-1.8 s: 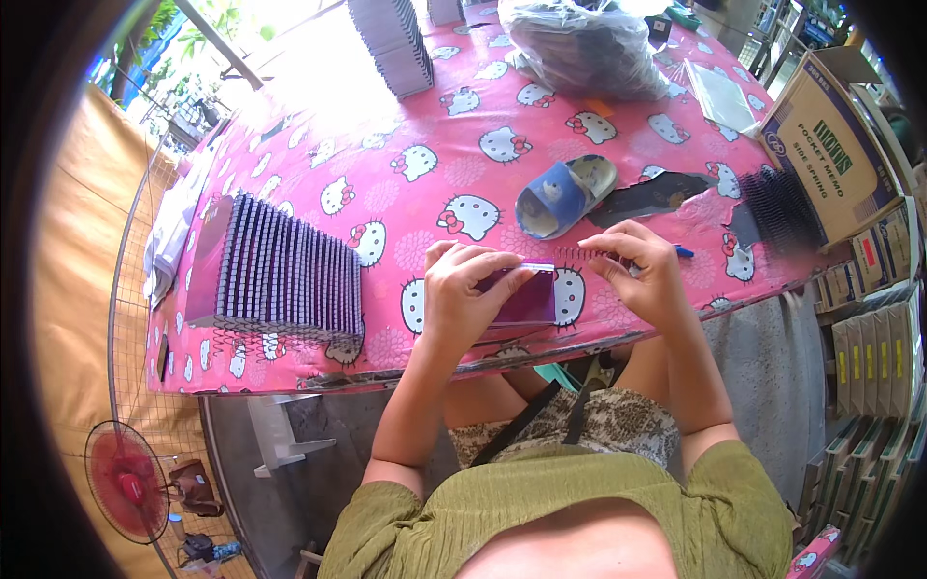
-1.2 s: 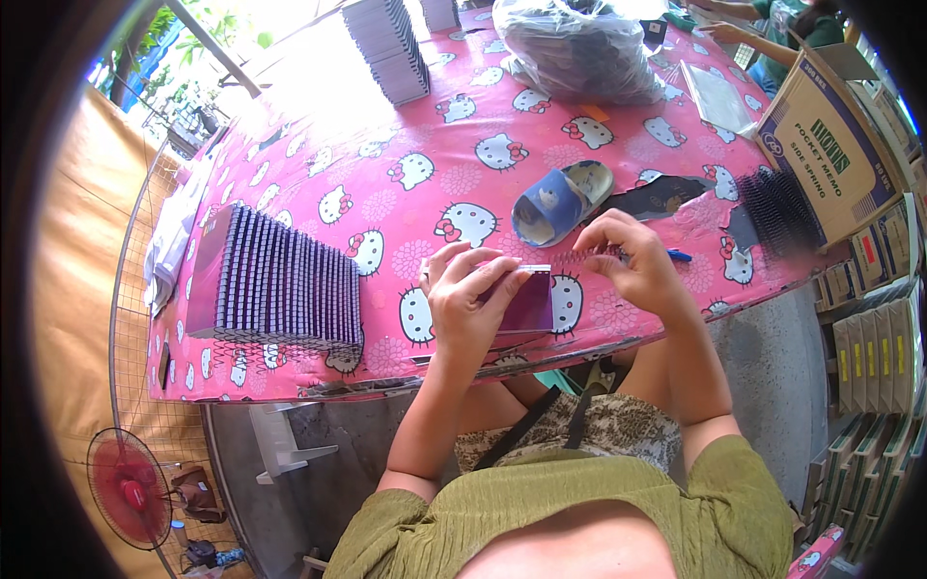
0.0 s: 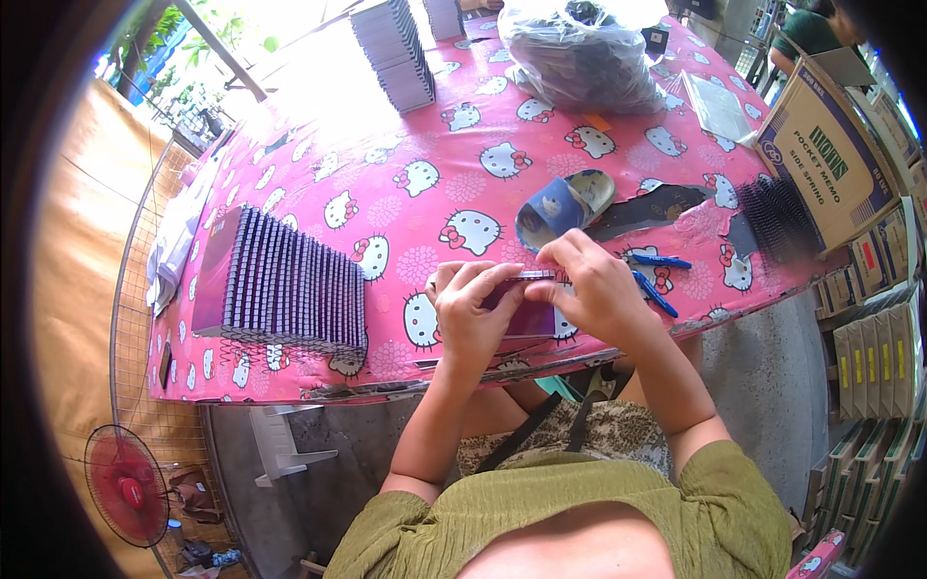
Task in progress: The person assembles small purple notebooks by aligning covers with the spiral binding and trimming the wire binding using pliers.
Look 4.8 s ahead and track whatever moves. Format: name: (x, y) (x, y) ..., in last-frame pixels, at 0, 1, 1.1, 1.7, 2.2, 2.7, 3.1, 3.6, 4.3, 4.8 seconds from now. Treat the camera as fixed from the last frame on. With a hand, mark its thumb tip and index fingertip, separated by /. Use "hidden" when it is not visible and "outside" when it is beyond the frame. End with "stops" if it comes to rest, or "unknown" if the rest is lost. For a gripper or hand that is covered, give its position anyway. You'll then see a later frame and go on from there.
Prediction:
blue slide sandal: (565, 207) (579, 217) (610, 228) (526, 213) (546, 203) (543, 209) stops
blue-handled pliers: (647, 276) (647, 276) (647, 276) (647, 276) (647, 276) (647, 276) (641, 276) (618, 303) (575, 306) (501, 310)
small purple notebook: (521, 301) (516, 303) (517, 302) (504, 305) (508, 299) (510, 302) (489, 284) (432, 295) (397, 294) (459, 241)
black spiral binding coil: (597, 265) (581, 284) (581, 284) (527, 275) (511, 269) (517, 282) (505, 282) (421, 291) (391, 291) (453, 232)
left hand: (522, 288)/(516, 269) (525, 288)/(503, 272) (526, 285)/(503, 262) (458, 285)/(446, 260) (456, 282)/(449, 265) (494, 290)/(482, 268) (496, 311)/(480, 304) (402, 337)/(382, 336) (382, 337)/(363, 332) (439, 293)/(421, 273)
right hand: (542, 279)/(551, 269) (592, 245)/(583, 221) (590, 237)/(584, 217) (545, 236)/(526, 215) (564, 209)/(575, 166) (526, 296)/(545, 247) (632, 291)/(667, 254) (607, 320)/(633, 295) (570, 331)/(587, 284) (502, 339)/(508, 271)

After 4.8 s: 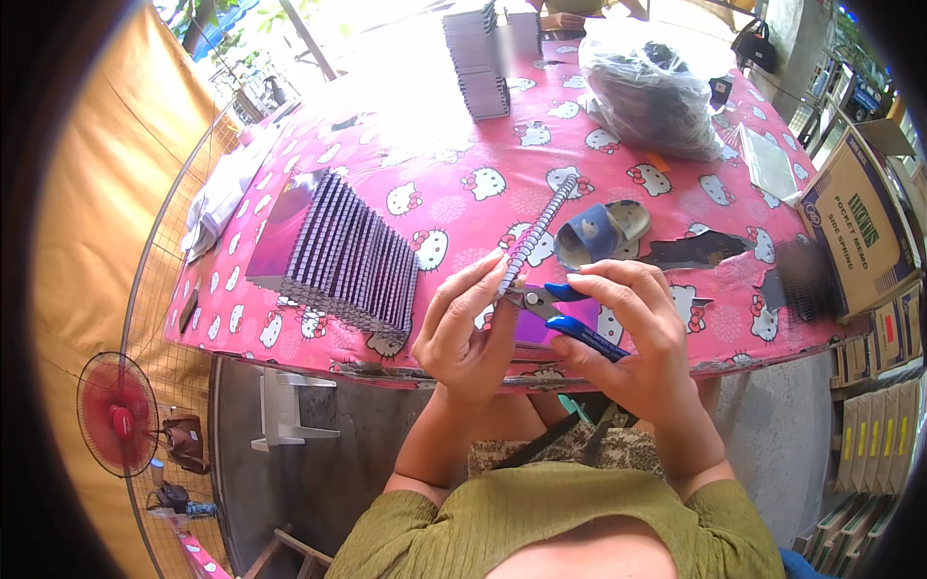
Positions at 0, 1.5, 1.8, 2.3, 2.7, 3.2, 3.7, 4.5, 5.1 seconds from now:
blue slide sandal: (601, 233) (601, 233) (601, 233) (601, 233) (601, 233) (601, 233) (601, 233) (658, 297) (619, 273)
blue-handled pliers: (565, 311) (640, 305) stops
small purple notebook: (530, 246) (281, 224) stops
black spiral binding coil: hidden hidden (733, 271) (637, 308) (630, 328) (635, 326) (620, 331) (626, 339) (579, 316)
left hand: (507, 288)/(500, 265) (459, 271)/(463, 237) (563, 295)/(561, 283) (569, 315)/(565, 301) (565, 322)/(562, 309) (569, 323)/(572, 308) (569, 329)/(565, 309) (574, 332)/(565, 317) (528, 314)/(523, 282)
right hand: (560, 338)/(578, 278) (784, 253)/(793, 254) (722, 270)/(723, 253) (614, 318)/(614, 296) (604, 331)/(602, 314) (590, 322)/(602, 307) (678, 255)/(681, 247) (642, 310)/(634, 276) (607, 300)/(604, 263)

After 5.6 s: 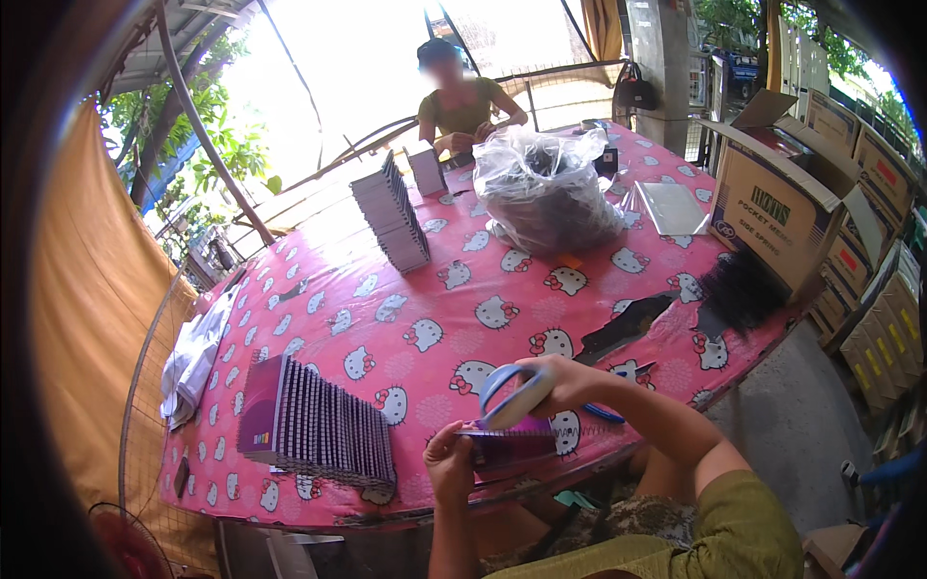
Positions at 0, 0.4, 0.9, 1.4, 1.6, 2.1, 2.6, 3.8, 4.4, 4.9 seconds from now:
blue slide sandal: (516, 395) (502, 395) (528, 366) stops
blue-handled pliers: (603, 410) (603, 410) (603, 410) (603, 410) (603, 410) (598, 395) (595, 384) (617, 387) stops
small purple notebook: (513, 447) (510, 454) (510, 448) (492, 457) (491, 458) (510, 441) (471, 405) (473, 418) (264, 399) (257, 404)
black spiral binding coil: (530, 433) (510, 438) (511, 434) (483, 436) (490, 432) (506, 423) (478, 390) (481, 406) hidden hidden
left hand: (466, 438)/(457, 422) (467, 436)/(462, 420) (469, 437)/(461, 429) (478, 444)/(469, 427) (477, 445)/(467, 428) (482, 441)/(467, 422) (472, 420)/(455, 424) (469, 438)/(450, 436) (216, 427)/(235, 416) (225, 524)/(204, 508)
right hand: (534, 408)/(509, 379) (515, 418)/(498, 393) (563, 358)/(550, 325) (483, 445)/(486, 425) (483, 444)/(491, 434) (532, 404)/(538, 375) (592, 400)/(596, 373) (508, 437)/(484, 404) (269, 360)/(268, 346) (492, 326)/(491, 293)

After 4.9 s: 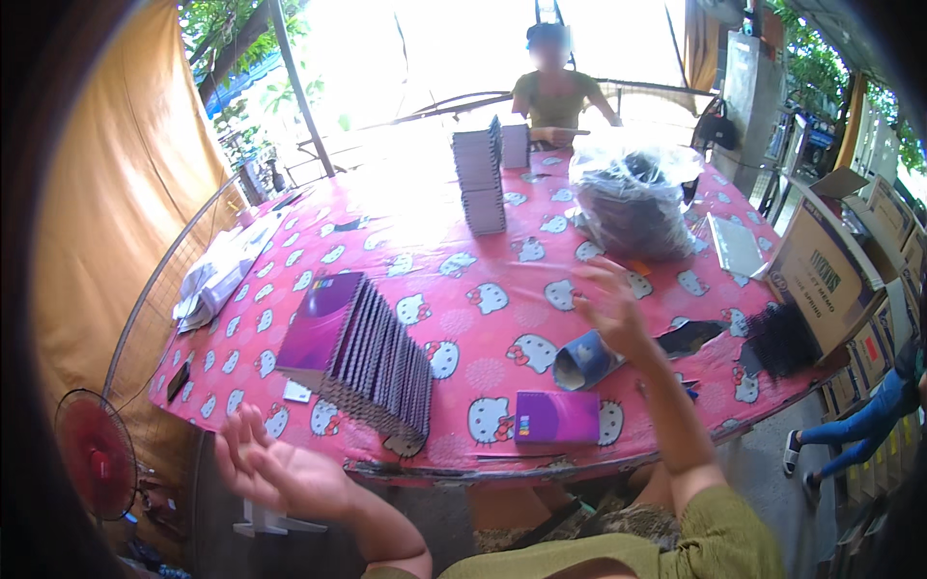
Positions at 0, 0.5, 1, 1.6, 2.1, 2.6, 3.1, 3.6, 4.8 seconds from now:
blue slide sandal: (587, 359) (587, 359) (587, 359) (587, 359) (595, 343) (586, 339) stops
small purple notebook: (558, 417) (558, 417) (558, 417) (569, 414) (565, 413) (573, 417) (577, 421) (578, 419) (565, 424)
black spiral binding coil: hidden hidden hidden (643, 405) (640, 377) (641, 406) (639, 411) (634, 407) (620, 423)
left hand: (247, 443)/(223, 419) (688, 498)/(750, 467) (783, 510)/(754, 547) (576, 401)/(569, 383) (577, 403)/(568, 381) (574, 408)/(582, 387) (581, 414)/(592, 404) (582, 412)/(590, 397) (580, 422)/(580, 411)
right hand: (581, 304)/(589, 273) (756, 345)/(760, 338) (761, 335)/(763, 328) (633, 414)/(633, 399) (607, 368)/(608, 362) (628, 416)/(630, 400) (621, 416)/(617, 402) (621, 409)/(617, 396) (604, 362)/(604, 345)

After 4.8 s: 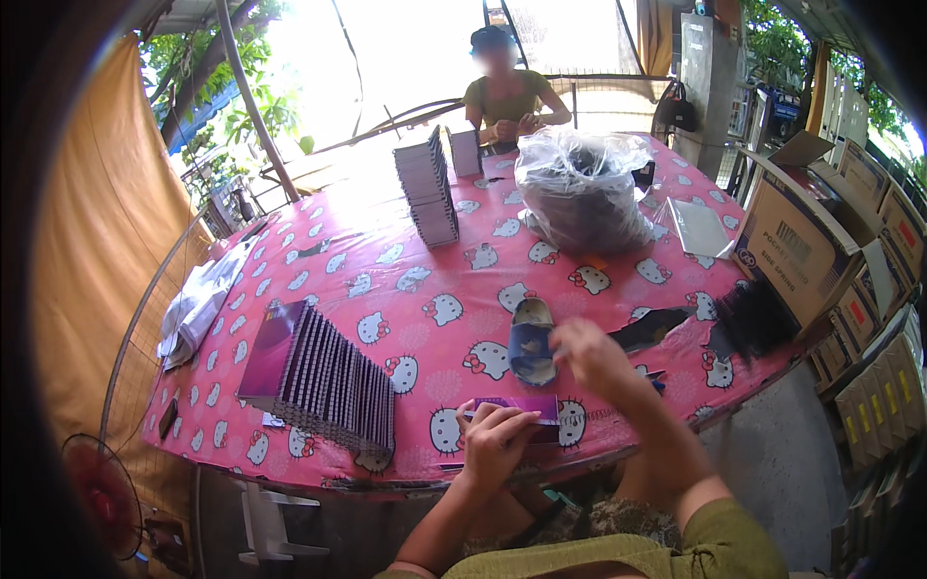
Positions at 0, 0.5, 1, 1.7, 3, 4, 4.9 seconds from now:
blue slide sandal: (532, 342) (553, 328) (602, 370) (528, 353) (583, 330) stops
blue-handled pliers: (655, 384) (655, 384) (655, 384) (655, 384) (555, 373) (531, 384) (589, 404)
small purple notebook: (521, 428) (527, 417) (531, 421) (523, 416) (470, 318) (388, 323) (272, 346)
black spiral binding coil: (577, 423) (584, 407) (559, 406) (521, 398) (476, 308) (374, 301) hidden
left hand: (536, 425)/(534, 414) (538, 414)/(523, 396) (542, 412)/(524, 386) (481, 404)/(477, 384) (474, 339)/(459, 335) (335, 351)/(324, 365) (221, 358)/(216, 357)
right hand: (555, 363)/(553, 346) (577, 355)/(582, 328) (595, 389)/(580, 360) (564, 363)/(557, 340) (557, 395)/(564, 355) (538, 399)/(537, 369) (591, 421)/(603, 377)

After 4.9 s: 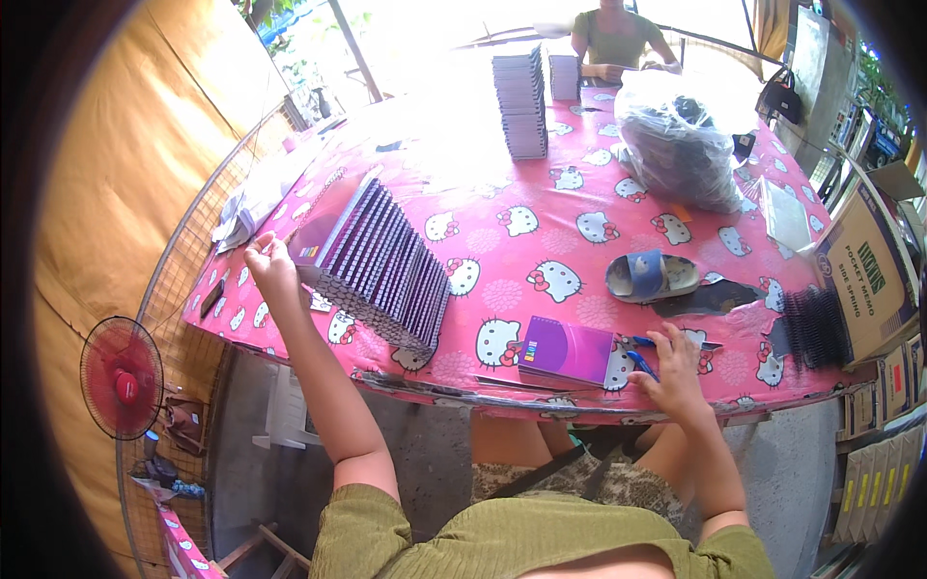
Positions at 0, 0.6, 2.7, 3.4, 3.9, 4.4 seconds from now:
blue slide sandal: (652, 276) (652, 276) (652, 276) (652, 276) (692, 289) (637, 304)
black spiral binding coil: hidden hidden (644, 344) (640, 345) (638, 351) (609, 337)
left hand: (272, 237)/(267, 236) (425, 267)/(428, 246) (601, 343)/(595, 332) (589, 340)/(585, 324) (591, 343)/(580, 320) (579, 330)/(564, 293)
right hand: (635, 373)/(660, 331) (792, 314)/(802, 313) (618, 348)/(617, 336) (614, 338)/(614, 320) (659, 308)/(665, 284) (637, 321)/(631, 295)

